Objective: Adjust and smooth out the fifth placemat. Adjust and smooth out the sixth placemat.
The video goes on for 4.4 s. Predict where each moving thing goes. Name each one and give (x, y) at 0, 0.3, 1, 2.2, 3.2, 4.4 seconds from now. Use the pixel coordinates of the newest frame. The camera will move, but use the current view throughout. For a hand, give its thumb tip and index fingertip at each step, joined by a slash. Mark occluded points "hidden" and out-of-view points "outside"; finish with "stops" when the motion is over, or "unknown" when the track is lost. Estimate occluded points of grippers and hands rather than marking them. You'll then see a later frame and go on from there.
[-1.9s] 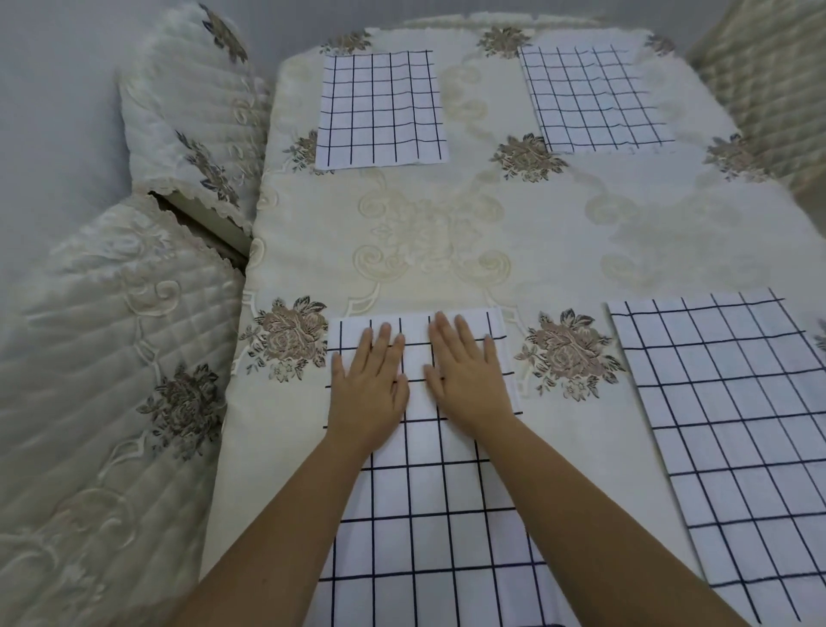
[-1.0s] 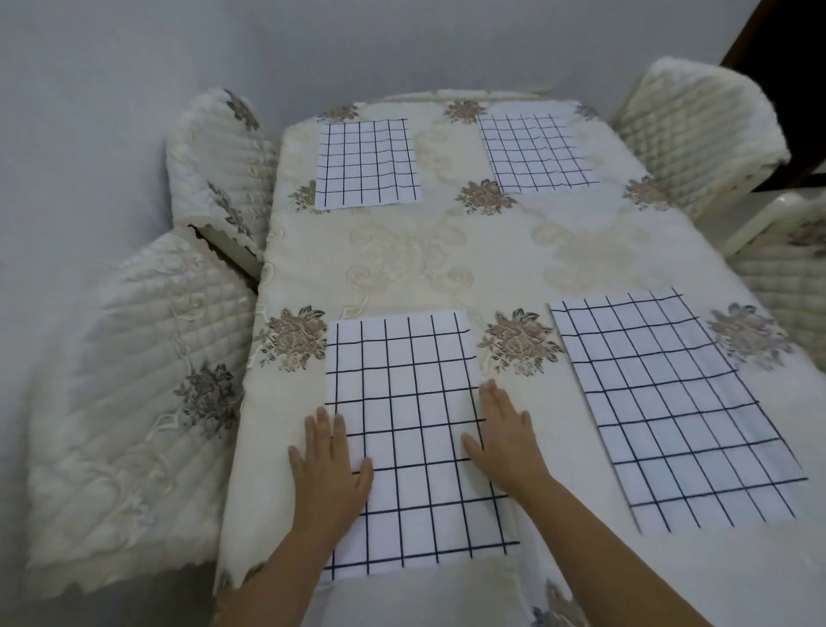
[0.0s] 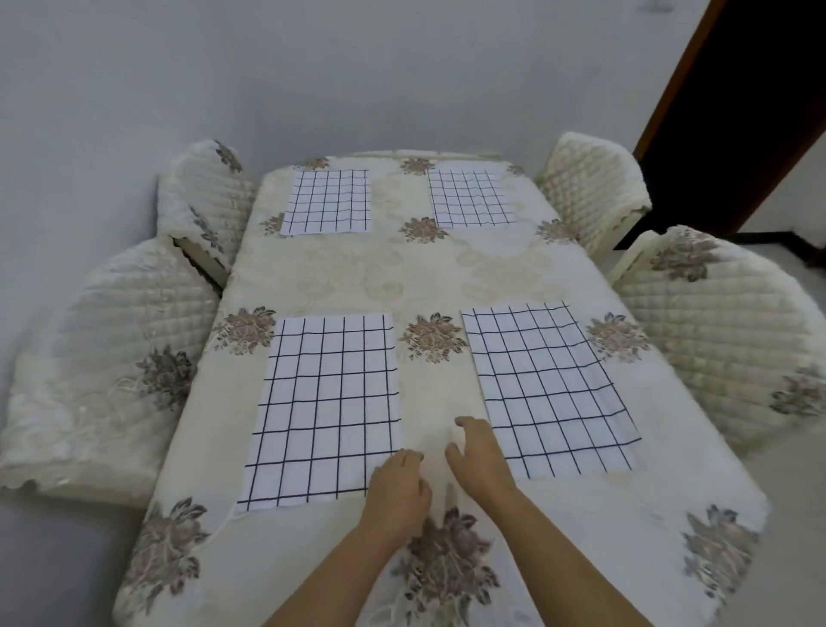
left hand: (423, 471)/(422, 444) (459, 483)/(454, 457) outside outside outside (594, 87)/(595, 83)
right hand: (453, 439)/(458, 414) (495, 447)/(492, 424) (534, 612)/(519, 590) outside outside (616, 80)/(615, 75)

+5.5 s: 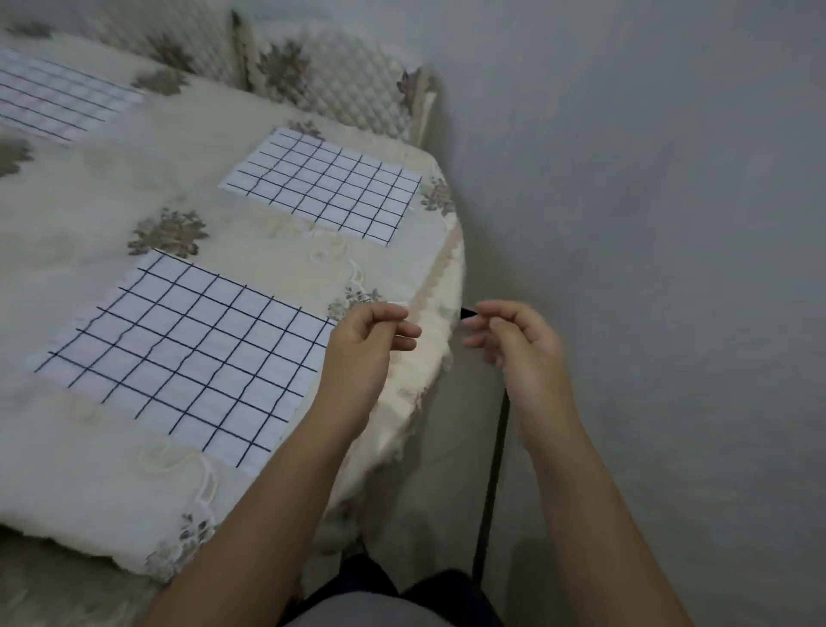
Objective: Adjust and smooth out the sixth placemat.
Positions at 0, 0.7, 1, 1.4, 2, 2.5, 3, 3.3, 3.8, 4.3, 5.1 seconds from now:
white placemat with black grid: (194, 353) (194, 353) (194, 353) (213, 349) (212, 352) (212, 354) (211, 351) (207, 349) (201, 342) (190, 337) (178, 336)
left hand: (388, 319)/(406, 309) (239, 339)/(243, 320) (241, 385)/(192, 396) (293, 407)/(194, 405) (306, 405)/(214, 396) (302, 408)/(215, 399) (302, 407)/(213, 400) (302, 407)/(211, 400) (285, 399)/(202, 392) (271, 393)/(181, 385) (251, 393)/(168, 386)
right hand: (485, 319)/(469, 306) (298, 249)/(283, 252) (263, 290)/(255, 293) (267, 308)/(276, 296) (273, 318)/(287, 302) (281, 326)/(291, 310) (289, 311)/(292, 305) (282, 309)/(287, 292) (271, 303)/(276, 296) (263, 295)/(271, 290) (264, 293)/(269, 283)

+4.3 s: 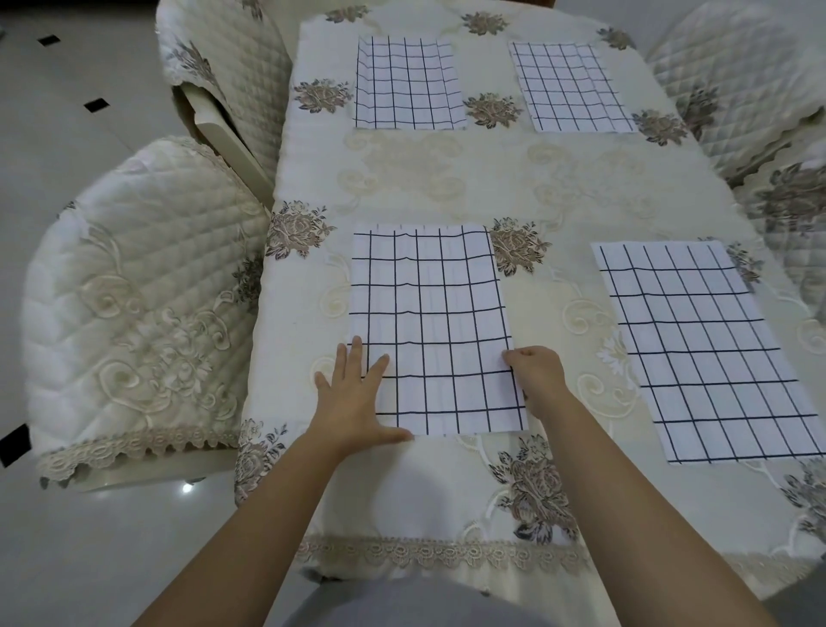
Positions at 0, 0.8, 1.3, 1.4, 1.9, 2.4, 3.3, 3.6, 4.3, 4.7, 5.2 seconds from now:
left hand: (412, 430)/(384, 349) (404, 411)/(380, 339) (410, 409)/(392, 335) (413, 420)/(405, 345) (413, 414)/(410, 349) (407, 362)/(408, 332) (384, 361)/(372, 341) (419, 320)/(416, 293) (389, 279)/(389, 276) (401, 252)/(394, 228) (400, 237)/(396, 220)
right hand: (505, 356)/(513, 364) (508, 356)/(517, 359) (505, 353)/(507, 357) (501, 350)/(515, 356) (505, 357)/(505, 359) (478, 355)/(479, 340) (485, 343)/(495, 317) (419, 306)/(420, 279) (457, 273)/(461, 271) (447, 251)/(451, 230) (432, 244)/(438, 229)

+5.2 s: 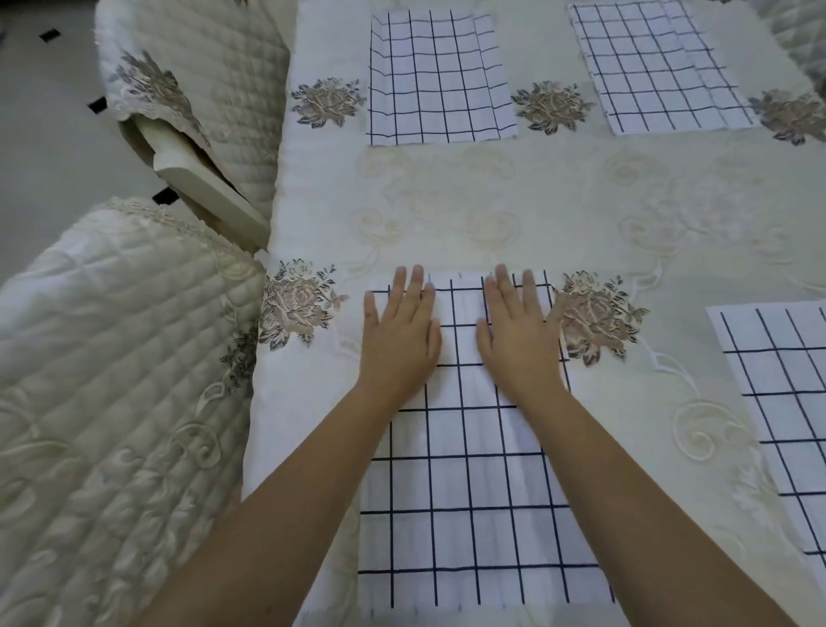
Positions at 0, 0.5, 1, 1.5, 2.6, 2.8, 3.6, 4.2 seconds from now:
white placemat with black grid: (792, 420) (792, 420) (792, 420) (792, 420) (792, 420) (792, 420) (818, 447) (799, 406)
left hand: (437, 317)/(428, 283) (376, 321)/(362, 279) (371, 446)/(339, 381) (395, 563)/(348, 470) outside outside outside outside/(824, 484)
right hand: (480, 320)/(486, 290) (552, 306)/(567, 270) (570, 424)/(600, 372) (562, 542)/(607, 475) outside outside outside outside

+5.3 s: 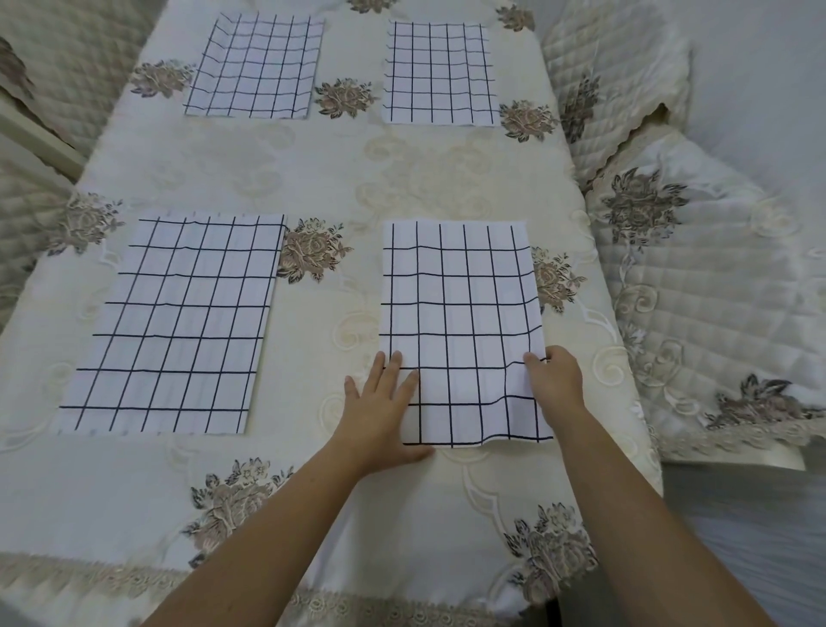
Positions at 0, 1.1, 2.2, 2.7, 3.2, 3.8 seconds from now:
left hand: (433, 444)/(414, 365) (422, 385)/(412, 351) (435, 322)/(432, 287) (412, 308)/(401, 280) (435, 265)/(431, 231) (383, 246)/(372, 221)
right hand: (530, 352)/(533, 362) (486, 350)/(500, 335) (441, 319)/(439, 292) (507, 307)/(517, 284) (439, 256)/(435, 237) (497, 247)/(515, 216)

